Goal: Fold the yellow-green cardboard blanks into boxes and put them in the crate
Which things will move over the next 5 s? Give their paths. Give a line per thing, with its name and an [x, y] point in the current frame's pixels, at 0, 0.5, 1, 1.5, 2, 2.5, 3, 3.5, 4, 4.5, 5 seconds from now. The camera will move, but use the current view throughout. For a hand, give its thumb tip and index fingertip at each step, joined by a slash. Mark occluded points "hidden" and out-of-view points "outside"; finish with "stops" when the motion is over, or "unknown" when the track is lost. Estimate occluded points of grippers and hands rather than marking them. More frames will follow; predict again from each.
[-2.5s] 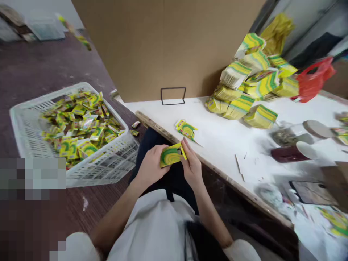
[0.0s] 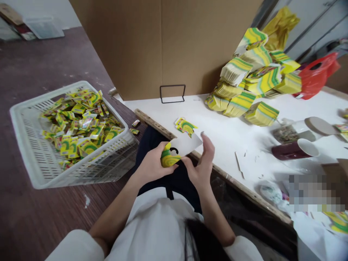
yellow-green cardboard box blank: [186, 127] [186, 127] [186, 127] [186, 127] [187, 125] [154, 150] [165, 150] [170, 157] [171, 159] [167, 159] [163, 158]
left hand: [177, 166]/[174, 146] [171, 168]/[175, 150] [169, 160]/[168, 146] [170, 159]/[165, 143] [155, 142]/[155, 140] [154, 145]/[161, 140] [160, 146]/[159, 143] [175, 164]/[172, 150] [172, 167]/[172, 149] [166, 166]/[172, 153] [164, 166]/[167, 152]
right hand: [181, 156]/[194, 136] [180, 152]/[171, 140] [178, 155]/[175, 141] [175, 159]/[179, 138] [190, 136]/[191, 132] [162, 168]/[169, 159] [179, 151]/[177, 152] [174, 161]/[190, 136] [167, 168]/[171, 142] [171, 168]/[167, 159] [165, 168]/[165, 162]

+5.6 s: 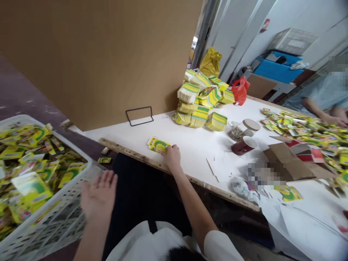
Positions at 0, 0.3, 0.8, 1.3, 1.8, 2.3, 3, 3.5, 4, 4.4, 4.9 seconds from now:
yellow-green cardboard box blank: [159, 146] [159, 146] [161, 142] [125, 179] [139, 174] [146, 183] [150, 183] [147, 186] hidden hidden hidden
yellow-green cardboard box blank: hidden hidden hidden [163, 145] [163, 145] [163, 145] [163, 145] [163, 145] [162, 145] [160, 144] [122, 182]
left hand: [85, 178]/[99, 172] [127, 174]/[132, 173] [139, 178]/[141, 174] [105, 179]/[125, 172] [131, 175]/[130, 172] [151, 189]/[142, 171] unknown
right hand: [165, 151]/[167, 148] [164, 152]/[167, 148] [164, 150]/[165, 148] [124, 207]/[137, 186] [149, 175]/[149, 175] [148, 182]/[154, 164] [151, 183]/[143, 167] [146, 193]/[145, 177] [166, 152]/[168, 148] [164, 154]/[166, 149] [125, 207]/[135, 183]

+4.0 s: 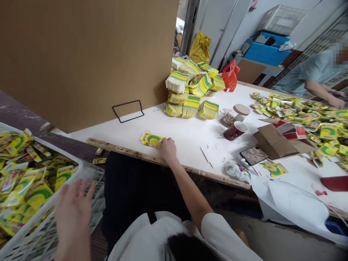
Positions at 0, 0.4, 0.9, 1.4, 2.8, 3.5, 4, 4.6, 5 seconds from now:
yellow-green cardboard box blank: [153, 140] [150, 139] [111, 182] [137, 175] [140, 185] hidden hidden hidden hidden
yellow-green cardboard box blank: hidden hidden [152, 141] [152, 141] [152, 141] [150, 141] [146, 141] [122, 176] [134, 175]
right hand: [158, 146]/[160, 143] [157, 148]/[158, 144] [118, 205]/[128, 180] [152, 169]/[148, 174] [144, 192]/[139, 187] [157, 148]/[158, 145] [154, 150]/[155, 145] [129, 184]/[134, 175] [146, 171]/[143, 174]

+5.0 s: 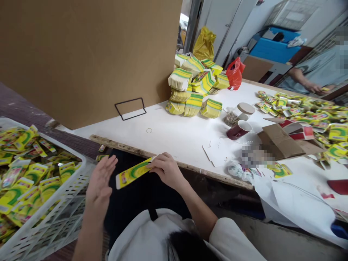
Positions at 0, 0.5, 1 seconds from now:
yellow-green cardboard box blank: [135, 172] [145, 181] [141, 176]
left hand: [113, 186]/[109, 157] [149, 183]/[141, 165] [143, 181]/[136, 165]
right hand: [147, 168]/[144, 171] [143, 172]/[144, 157] [147, 174]/[133, 165]

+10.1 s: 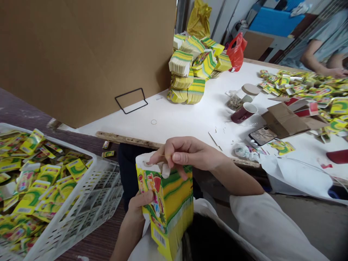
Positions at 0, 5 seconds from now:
stack of yellow-green cardboard blanks: [165, 199] [161, 127]
right hand: [171, 156]/[173, 167] [169, 131]/[160, 130]

